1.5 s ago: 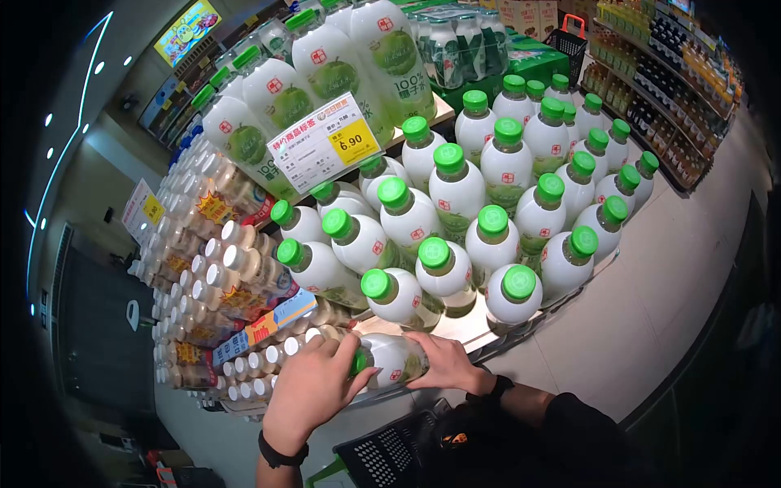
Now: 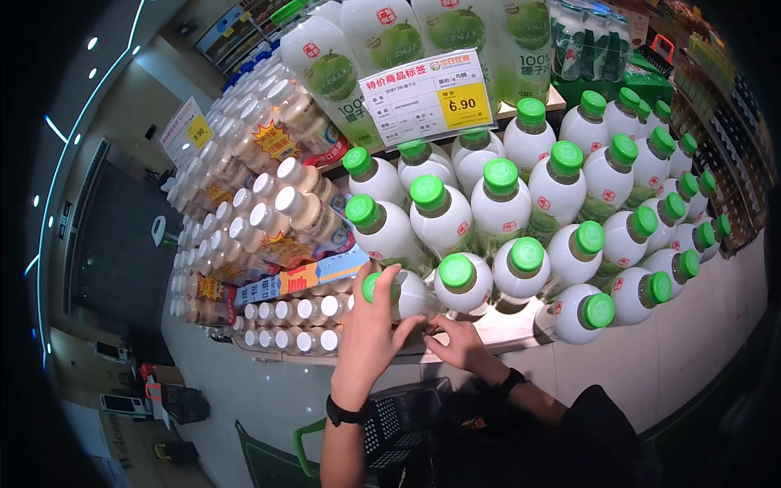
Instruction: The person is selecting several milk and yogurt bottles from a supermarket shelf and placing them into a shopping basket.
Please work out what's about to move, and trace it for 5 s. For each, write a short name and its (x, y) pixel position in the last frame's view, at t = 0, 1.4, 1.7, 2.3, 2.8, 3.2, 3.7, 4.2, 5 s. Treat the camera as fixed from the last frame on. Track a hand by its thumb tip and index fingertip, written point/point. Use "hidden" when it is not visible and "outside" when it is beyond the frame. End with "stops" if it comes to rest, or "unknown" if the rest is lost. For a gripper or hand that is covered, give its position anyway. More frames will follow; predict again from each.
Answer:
white coconut water bottle with green cap: (402, 295) (421, 298) stops
left hand: (421, 315)/(396, 261) (425, 343)/(417, 351) (426, 330)/(421, 343) (445, 346)/(430, 343) (463, 327)/(445, 329) (457, 360)/(443, 358) (415, 477)/(413, 479) outside outside
right hand: (429, 335)/(432, 324) (451, 358)/(464, 337) (445, 338)/(454, 332) (451, 345)/(459, 339) (461, 356)/(467, 344) (463, 332)/(471, 325) (483, 444)/(485, 435) outside/(514, 487) outside

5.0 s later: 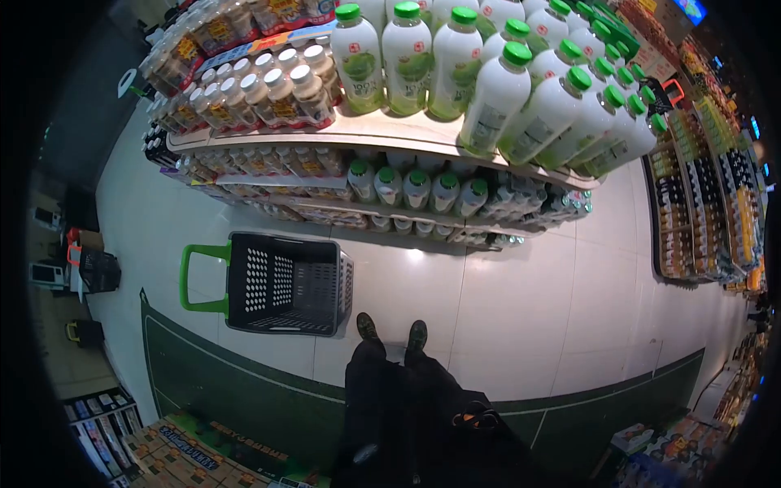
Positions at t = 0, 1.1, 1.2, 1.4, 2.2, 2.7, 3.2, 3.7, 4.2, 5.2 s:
dark shopping basket with green handle: (287, 284) (287, 284) (287, 284) (287, 284) (287, 284) (287, 284) (287, 284) (287, 284) (277, 268) (336, 263)
right hand: (476, 422)/(475, 417) (403, 455)/(409, 450) (407, 455)/(414, 450) (409, 459)/(416, 450) (359, 434)/(352, 418) (237, 368)/(240, 360) (219, 377)/(229, 377) (137, 324)/(145, 324) (159, 253)/(167, 252) (209, 257)/(218, 253)

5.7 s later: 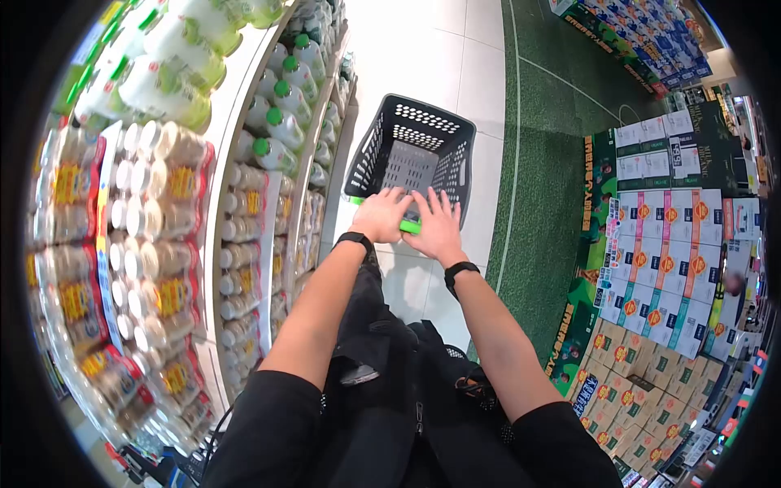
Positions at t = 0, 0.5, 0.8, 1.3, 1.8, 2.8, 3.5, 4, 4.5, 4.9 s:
dark shopping basket with green handle: (412, 159) (428, 112) (436, 81) (445, 53) (446, 30) outside outside outside outside outside
left hand: (398, 229)/(410, 193) (437, 122)/(453, 91) (458, 65)/(468, 40) (475, 19)/(476, 2) outside outside outside outside outside outside
right hand: (405, 231)/(416, 188) (442, 129)/(450, 99) (468, 65)/(476, 42) (481, 19)/outside outside outside outside outside outside outside

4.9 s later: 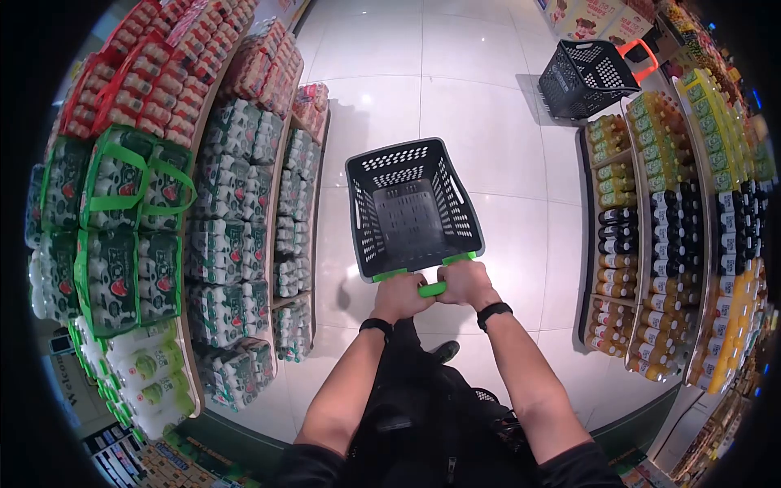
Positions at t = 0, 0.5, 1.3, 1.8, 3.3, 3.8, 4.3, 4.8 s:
dark shopping basket with green handle: (412, 209) (381, 120) (370, 24) (348, 5) outside outside outside outside
left hand: (432, 296)/(422, 287) (411, 187)/(399, 183) (357, 71)/(359, 61) (355, 20)/(347, 26) outside outside outside outside
right hand: (442, 293)/(445, 282) (410, 185)/(422, 178) (395, 56)/(396, 56) (376, 23)/(378, 26) outside outside outside outside

